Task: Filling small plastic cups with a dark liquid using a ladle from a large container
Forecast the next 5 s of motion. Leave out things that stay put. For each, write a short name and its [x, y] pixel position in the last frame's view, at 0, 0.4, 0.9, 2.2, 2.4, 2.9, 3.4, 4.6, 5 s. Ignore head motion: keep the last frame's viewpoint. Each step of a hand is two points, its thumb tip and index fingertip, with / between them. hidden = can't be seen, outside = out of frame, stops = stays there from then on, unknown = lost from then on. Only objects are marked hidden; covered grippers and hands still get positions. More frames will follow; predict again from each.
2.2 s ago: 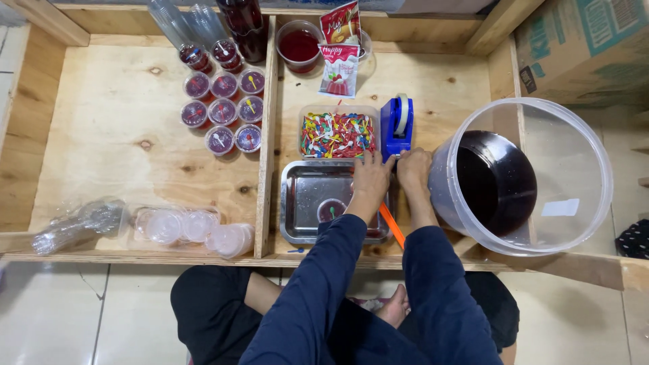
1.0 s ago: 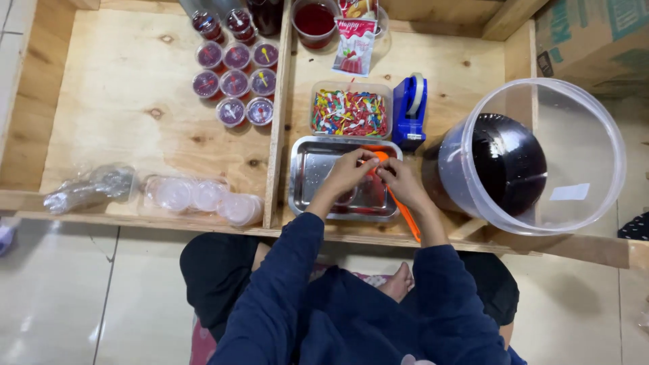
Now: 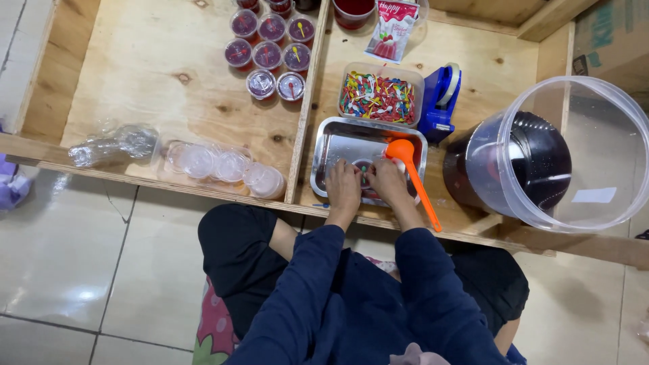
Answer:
lidded jelly cup with green spoon: [364, 175] [363, 175] [364, 174] [227, 105] [228, 99] [227, 81] [230, 82] [225, 83] [225, 83]
small clear plastic cup: hidden hidden hidden hidden hidden hidden hidden [342, 178] [400, 182]
left hand: [361, 174]/[355, 174] [361, 173]/[351, 167] [356, 170]/[352, 164] [232, 110]/[227, 107] [231, 107]/[227, 104] [230, 93]/[227, 87] [228, 104]/[221, 91] [341, 195]/[313, 156] [419, 202]/[395, 166]
right hand: [366, 175]/[370, 176] [365, 176]/[375, 170] [371, 171]/[377, 169] [261, 122]/[235, 110] [261, 117]/[236, 102] [267, 107]/[244, 89] [262, 116]/[251, 99] [353, 166]/[351, 148] [421, 190]/[419, 182]

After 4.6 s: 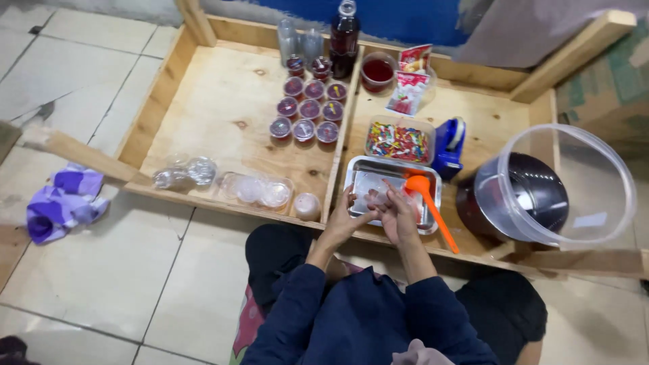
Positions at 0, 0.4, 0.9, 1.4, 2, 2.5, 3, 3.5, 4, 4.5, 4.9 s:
orange plastic ladle: [431, 205] [431, 205] [445, 213] [575, 209] [526, 176] [498, 201] [517, 196] [505, 196] [494, 196] [522, 178] [499, 192]
small clear plastic cup: [376, 202] [426, 206] [442, 195] [439, 190] [455, 208] [456, 213] [457, 215] stops
left hand: [377, 215]/[351, 185] [444, 222]/[421, 194] [458, 214]/[437, 179] [455, 211]/[432, 177] [463, 230]/[450, 191] [465, 233]/[453, 195] [465, 237]/[452, 199] stops
right hand: [387, 191]/[384, 178] [444, 217]/[441, 211] [447, 232]/[449, 230] [594, 257]/[595, 245] [532, 189]/[528, 192] [500, 206]/[498, 202] [525, 192]/[520, 195] [534, 193]/[529, 198] [501, 195]/[500, 195] [529, 181]/[524, 185] [507, 196]/[505, 195]

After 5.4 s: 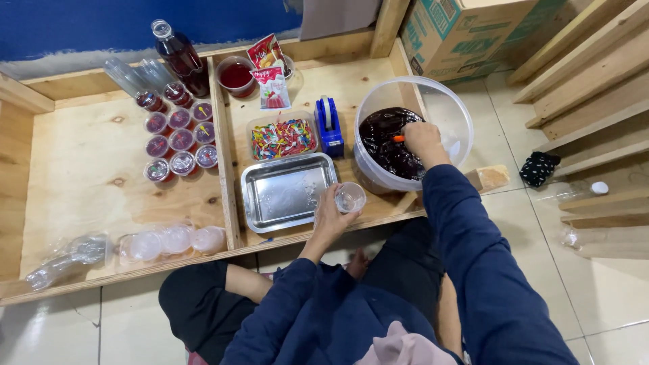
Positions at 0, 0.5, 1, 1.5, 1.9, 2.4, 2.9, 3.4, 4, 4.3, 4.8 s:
orange plastic ladle: [399, 139] [394, 148] [388, 157] [383, 157] [379, 156] [398, 139] [403, 145] [419, 152] [382, 168] [355, 177] [347, 186]
small clear plastic cup: [350, 198] [350, 200] [342, 200] [342, 200] [345, 201] [344, 203] [344, 204] [346, 201] [331, 180] [321, 182] [326, 182]
left hand: [362, 214]/[341, 184] [362, 214]/[340, 186] [355, 215]/[334, 187] [354, 215]/[333, 187] [357, 216]/[335, 187] [357, 218]/[336, 189] [356, 218]/[335, 189] [359, 216]/[336, 187] [343, 194]/[320, 169] [337, 195]/[310, 169] [343, 194]/[313, 169]
right hand: [408, 134]/[404, 137] [407, 150]/[407, 155] [398, 148]/[399, 148] [409, 134]/[409, 140] [384, 158]/[386, 159] [406, 148]/[409, 142] [414, 154]/[417, 149] [458, 153]/[455, 152] [433, 167]/[428, 167] [393, 186]/[393, 182] [389, 213]/[388, 205]

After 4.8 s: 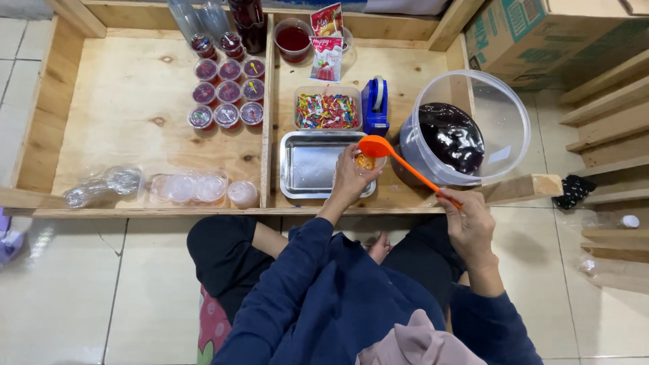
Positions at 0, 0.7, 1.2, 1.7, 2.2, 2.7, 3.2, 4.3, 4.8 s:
orange plastic ladle: [402, 163] [451, 151] [471, 153] [456, 152] [416, 154] [412, 160] [451, 154] [458, 155] [420, 154]
small clear plastic cup: [368, 159] [377, 162] [381, 163] [378, 159] [369, 157] [371, 155] [373, 157] [378, 156] [370, 156]
left hand: [383, 174]/[358, 145] [390, 177]/[368, 147] [392, 179]/[372, 150] [390, 173]/[369, 145] [384, 172]/[361, 142] [386, 168]/[364, 138] [385, 170]/[366, 143] [389, 171]/[369, 142] [387, 171]/[363, 141]
right hand: [438, 197]/[440, 189] [471, 156]/[472, 155] [521, 159]/[517, 158] [515, 159]/[510, 159] [459, 177]/[461, 174] [451, 201]/[455, 198] [477, 160]/[477, 161] [523, 162]/[515, 164] [468, 171]/[468, 170]

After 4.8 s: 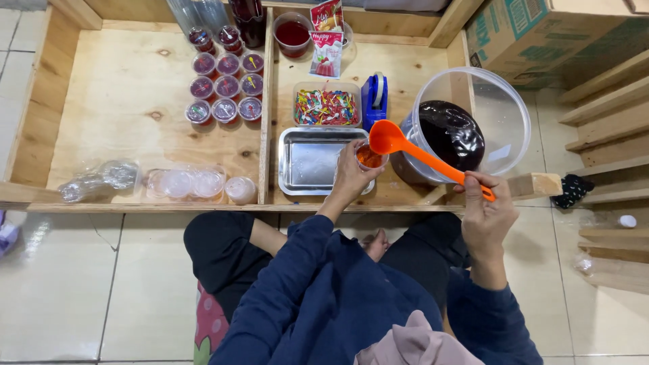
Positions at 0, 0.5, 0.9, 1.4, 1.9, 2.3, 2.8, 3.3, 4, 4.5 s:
orange plastic ladle: [421, 155] [414, 155] [460, 142] [444, 157] [485, 152] [438, 158] [401, 155] [383, 154] [366, 159] [363, 169]
small clear plastic cup: [370, 155] [371, 155] [374, 153] [371, 155] [380, 157] [374, 156] [362, 156] [354, 156] [330, 166] [330, 174]
left hand: [387, 171]/[363, 141] [386, 171]/[363, 141] [386, 168]/[365, 141] [384, 170]/[363, 141] [391, 173]/[371, 144] [389, 170]/[367, 142] [378, 171]/[353, 141] [370, 171]/[346, 142] [342, 177]/[322, 155] [339, 186]/[323, 163]
right hand: [468, 172]/[469, 171] [454, 194]/[459, 190] [510, 178]/[512, 175] [477, 154]/[477, 157] [552, 160]/[548, 167] [495, 166]/[493, 169] [440, 184]/[444, 183] [422, 209]/[428, 204] [380, 189]/[378, 182] [372, 198]/[372, 187]

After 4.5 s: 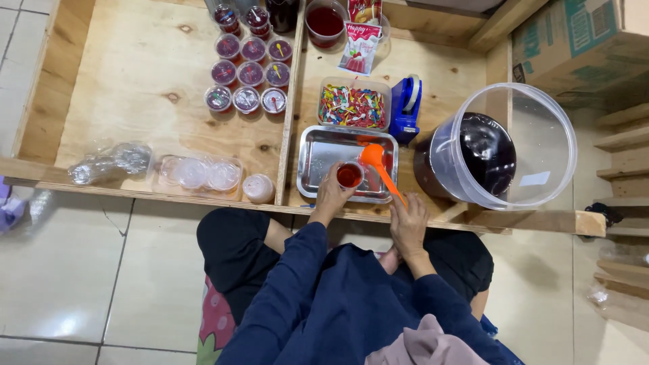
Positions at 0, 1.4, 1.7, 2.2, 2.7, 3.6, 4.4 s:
left hand: [357, 189]/[343, 163] [299, 173]/[307, 150] [217, 182]/[209, 167] [211, 180]/[188, 161] [210, 178]/[179, 155] [342, 194]/[337, 163] [347, 183]/[341, 160]
right hand: [391, 206]/[392, 195] [319, 164]/[314, 151] [243, 180]/[232, 175] [220, 182]/[216, 175] [221, 173]/[214, 169] [355, 174]/[362, 162] [354, 171]/[360, 163]

